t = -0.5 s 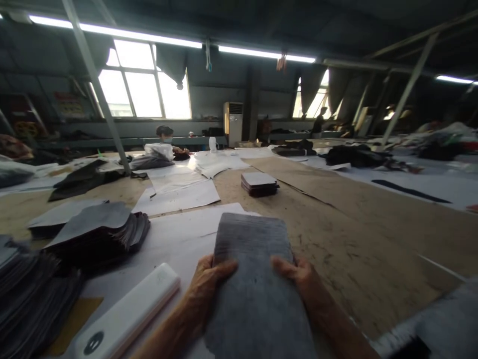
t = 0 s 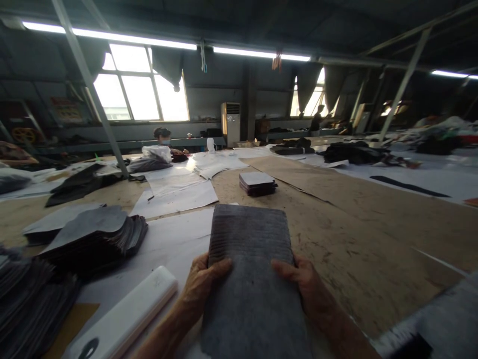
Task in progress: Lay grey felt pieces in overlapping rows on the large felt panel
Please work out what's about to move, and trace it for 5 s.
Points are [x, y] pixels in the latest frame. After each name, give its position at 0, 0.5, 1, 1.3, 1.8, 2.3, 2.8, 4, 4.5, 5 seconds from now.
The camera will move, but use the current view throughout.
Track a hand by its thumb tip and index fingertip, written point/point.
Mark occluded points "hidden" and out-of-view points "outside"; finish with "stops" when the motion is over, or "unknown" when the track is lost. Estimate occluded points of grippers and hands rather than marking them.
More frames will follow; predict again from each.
stack of grey felt pieces: [252, 286] [254, 290] [251, 297] [252, 297] [249, 302] [257, 313] [260, 314] [262, 324] [267, 326] [268, 339]
left hand: [233, 259]/[235, 264] [233, 266]/[233, 261] [232, 267]/[233, 258] [230, 274]/[234, 256] [229, 269]/[216, 255] [244, 288]/[241, 259] [243, 290]/[236, 258] [236, 279]/[240, 269] [238, 288]/[242, 279] [236, 284]/[239, 275]
right hand: [272, 259]/[263, 256] [269, 263]/[265, 252] [269, 265]/[266, 248] [266, 271]/[266, 261] [264, 267]/[276, 243] [261, 266]/[266, 245] [258, 265]/[261, 250] [290, 279]/[282, 259] [302, 299]/[285, 286] [299, 298]/[281, 281]

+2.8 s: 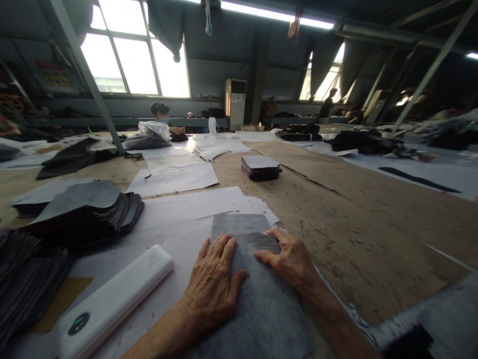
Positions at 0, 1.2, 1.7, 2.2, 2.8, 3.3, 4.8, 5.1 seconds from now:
stack of grey felt pieces: [258, 296] [264, 312] [271, 315] [271, 329] [281, 333] [271, 326] [258, 354] [256, 350]
left hand: [242, 272]/[236, 241] [237, 264]/[242, 253] [240, 275]/[244, 264] [238, 270]/[240, 259] [251, 292]/[251, 274] [245, 288]/[246, 273] [227, 311]/[219, 290] [228, 309]/[210, 301]
right hand: [259, 249]/[262, 234] [299, 268]/[291, 246] [315, 291]/[292, 275] [312, 291]/[289, 270] [318, 300]/[309, 284] [316, 305]/[311, 297] [294, 315]/[289, 297] [291, 316]/[300, 315]

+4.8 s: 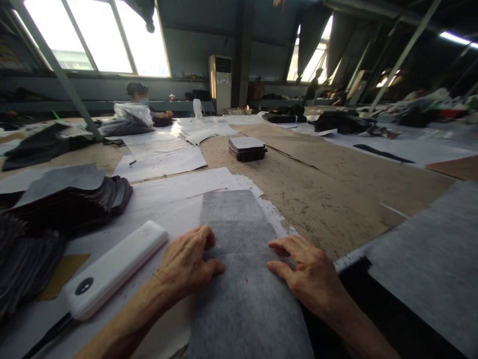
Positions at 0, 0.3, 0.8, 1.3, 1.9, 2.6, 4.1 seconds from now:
stack of grey felt pieces: [245, 289] [243, 287] [244, 286] [244, 281] [242, 283] [243, 277] [244, 275]
left hand: [219, 263]/[211, 249] [219, 262]/[204, 258] [212, 254]/[199, 258] [212, 255]/[198, 258] [210, 256]/[200, 258] [211, 256]/[204, 253] [211, 254]/[195, 255]
right hand: [273, 260]/[269, 249] [271, 262]/[278, 260] [276, 256]/[280, 263] [275, 257]/[276, 251] [275, 251]/[285, 259] [272, 253]/[278, 252] [275, 250]/[286, 255]

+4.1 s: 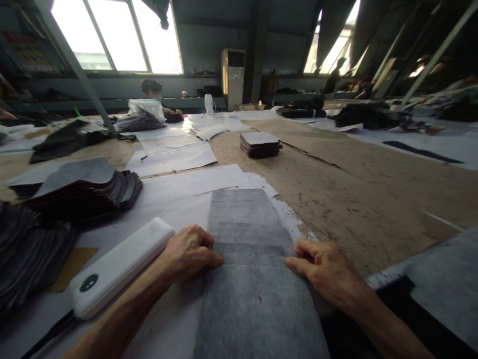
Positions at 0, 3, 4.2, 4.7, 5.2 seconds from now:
stack of grey felt pieces: [255, 285] [258, 272] [251, 280] stops
left hand: [219, 257]/[202, 258] [216, 247]/[216, 229] [217, 237]/[206, 251] stops
right hand: [292, 258]/[305, 266] [293, 256]/[293, 250] [284, 241]/[298, 257] stops

